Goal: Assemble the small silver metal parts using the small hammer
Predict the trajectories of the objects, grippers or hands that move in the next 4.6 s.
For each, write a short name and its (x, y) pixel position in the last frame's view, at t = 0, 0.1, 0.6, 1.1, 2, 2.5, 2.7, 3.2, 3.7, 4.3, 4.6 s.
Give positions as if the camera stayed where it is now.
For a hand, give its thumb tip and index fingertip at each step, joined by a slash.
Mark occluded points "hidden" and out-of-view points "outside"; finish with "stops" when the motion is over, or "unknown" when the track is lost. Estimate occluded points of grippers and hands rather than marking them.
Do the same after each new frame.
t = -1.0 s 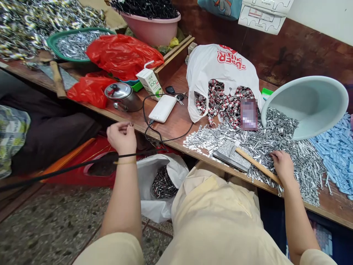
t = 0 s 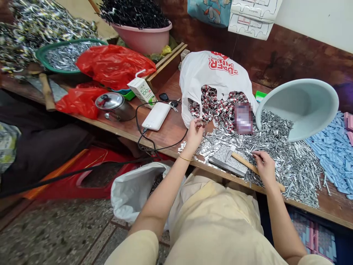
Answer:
red and silver metal assembly: (200, 123) (200, 129) (216, 157) (221, 164) (222, 171) (225, 174) (226, 174) (218, 165) (209, 164) stops
small silver metal lever: (254, 154) (253, 153) (226, 159) (226, 163) (227, 170) hidden hidden hidden hidden hidden hidden
thin silver metal pin: hidden hidden hidden hidden hidden hidden hidden hidden (263, 149) (233, 158) (219, 156)
left hand: (205, 127)/(204, 122) (203, 128)/(201, 121) (219, 158)/(218, 157) (221, 165)/(226, 162) (223, 172)/(227, 172) (223, 176)/(229, 176) (225, 174)/(229, 173) (217, 162)/(215, 162) (210, 159)/(207, 161) stops
right hand: (256, 155)/(252, 153) (254, 155)/(250, 154) (230, 160)/(227, 161) (230, 162)/(226, 165) (228, 170)/(227, 168) (229, 174)/(228, 175) (231, 170)/(231, 173) (266, 152)/(261, 153) (263, 151)/(261, 151) (234, 161)/(233, 157) (218, 157)/(220, 157)

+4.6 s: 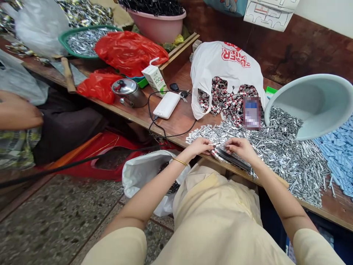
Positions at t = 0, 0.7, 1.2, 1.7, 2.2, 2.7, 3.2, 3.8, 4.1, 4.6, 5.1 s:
small wooden-handled hammer: (267, 168) (267, 168) (267, 168) (267, 168) (267, 168) (262, 162) (255, 162) (254, 165) (253, 165) (268, 161) (266, 163)
red and silver metal assembly: (215, 154) (216, 154) (216, 154) (216, 154) (216, 154) (218, 153) (217, 154) (218, 155) (218, 154) (221, 148) (224, 149)
thin silver metal pin: (225, 146) (216, 146) hidden hidden hidden hidden hidden hidden hidden hidden hidden
left hand: (216, 149)/(213, 149) (217, 150)/(214, 149) (217, 150)/(214, 149) (215, 149)/(213, 150) (215, 150)/(212, 150) (216, 149)/(214, 148) (215, 150)/(214, 149) (213, 149)/(215, 150) (214, 149)/(215, 151) (216, 143)/(218, 144) (220, 149)/(223, 149)
right hand: (224, 148)/(226, 148) (219, 147)/(217, 150) (220, 147)/(217, 149) (219, 147)/(217, 149) (228, 147)/(227, 147) (252, 160)/(246, 151) (243, 162)/(234, 150) (243, 162)/(233, 151) (242, 163)/(232, 151) (260, 157)/(252, 149) (270, 147)/(268, 150)

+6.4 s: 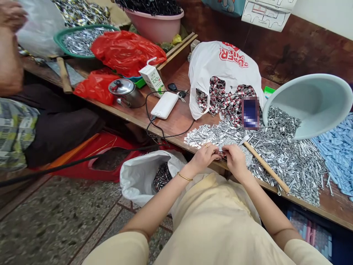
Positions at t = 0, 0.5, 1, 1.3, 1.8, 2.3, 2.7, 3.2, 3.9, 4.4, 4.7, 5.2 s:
red and silver metal assembly: (220, 152) (219, 154) (220, 154) (225, 156) (217, 156) (213, 155) stops
thin silver metal pin: hidden hidden hidden hidden hidden hidden (287, 138) (292, 131) (214, 146) (214, 148) (213, 148) hidden
left hand: (220, 155)/(217, 153) (220, 154)/(218, 154) (222, 154)/(217, 159) (223, 159)/(224, 159) (218, 154)/(216, 154) (214, 151)/(211, 151) (214, 151)/(211, 151) (212, 151)/(210, 151) stops
right hand: (227, 151)/(220, 153) (226, 153)/(221, 154) (225, 155)/(222, 154) (229, 158)/(226, 158) (271, 146)/(267, 146) (269, 145)/(267, 145) (287, 139)/(284, 138) (291, 133)/(291, 131) (215, 148)/(213, 148) (215, 147)/(212, 149) (215, 148)/(214, 151) (216, 146)/(215, 149)

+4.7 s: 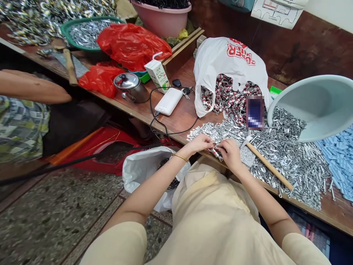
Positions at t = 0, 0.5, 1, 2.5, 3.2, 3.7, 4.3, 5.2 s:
small wooden-handled hammer: (267, 163) (267, 163) (273, 163) (251, 169) (265, 162) stops
red and silver metal assembly: (216, 152) (217, 151) (217, 154) hidden (224, 144) (215, 144) (216, 140) (226, 149)
small silver metal lever: hidden hidden hidden hidden hidden hidden (275, 151) (231, 149)
right hand: (218, 146)/(217, 149) (218, 145)/(218, 148) (262, 158)/(261, 156) (243, 166)/(234, 152) (263, 157)/(256, 150) (272, 148)/(270, 150) (275, 150)/(273, 150) (234, 147)/(229, 150)

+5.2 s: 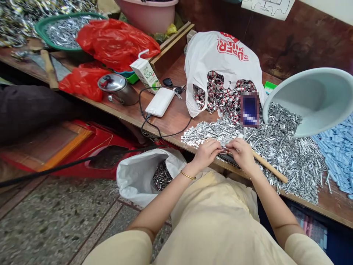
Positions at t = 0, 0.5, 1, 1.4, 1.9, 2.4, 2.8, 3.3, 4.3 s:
red and silver metal assembly: (222, 149) (224, 151) (225, 157) (230, 158) (218, 154) (213, 152) stops
thin silver metal pin: hidden hidden hidden hidden (262, 139) (242, 149) (236, 150) (213, 145) (212, 146)
left hand: (221, 148)/(221, 152) (222, 150)/(225, 151) (222, 157)/(228, 158) (229, 156)/(230, 156) (218, 149)/(215, 151) (213, 146)/(210, 147) (211, 146)/(209, 147) stops
right hand: (229, 147)/(225, 150) (229, 150)/(226, 152) (232, 157)/(228, 155) (234, 158)/(231, 158) (267, 143)/(263, 143) (243, 151)/(243, 149) (234, 154)/(235, 150) (215, 148)/(214, 148) (215, 146)/(212, 147)

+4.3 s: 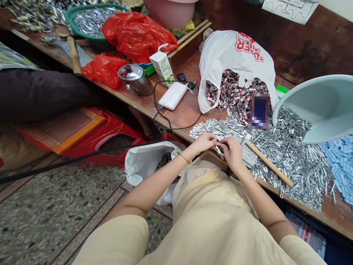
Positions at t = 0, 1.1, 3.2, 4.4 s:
small wooden-handled hammer: (267, 161) (257, 163) (268, 167) (264, 164)
right hand: (222, 143)/(219, 144) (249, 159)/(242, 149) (260, 163)/(254, 154) (281, 149)/(280, 149)

